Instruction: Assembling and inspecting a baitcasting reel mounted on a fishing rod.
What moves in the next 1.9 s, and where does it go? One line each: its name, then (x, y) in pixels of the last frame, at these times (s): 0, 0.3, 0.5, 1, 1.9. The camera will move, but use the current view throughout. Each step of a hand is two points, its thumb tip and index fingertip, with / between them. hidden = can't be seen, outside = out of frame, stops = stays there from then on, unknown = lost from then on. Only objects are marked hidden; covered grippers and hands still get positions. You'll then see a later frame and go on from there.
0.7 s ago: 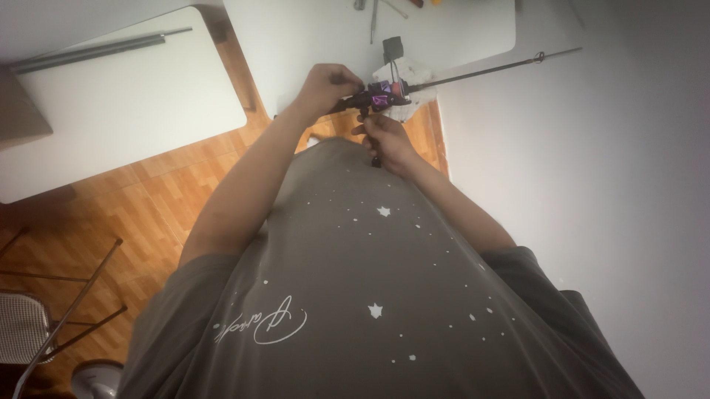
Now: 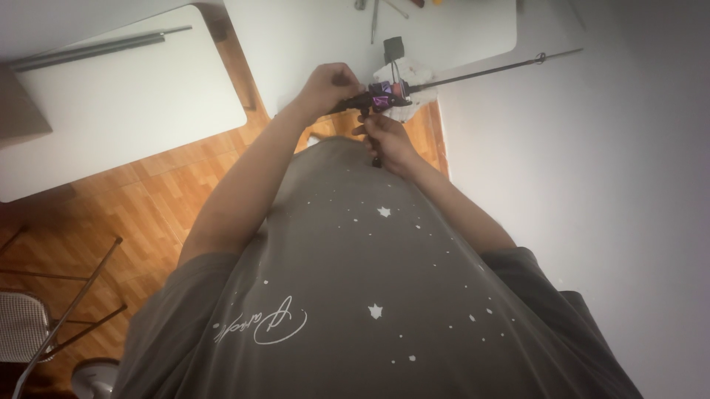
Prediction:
left hand: (360, 89)/(355, 89) (358, 86)/(353, 87) (356, 88)/(360, 80) (359, 87)/(360, 88) (357, 88)/(358, 58)

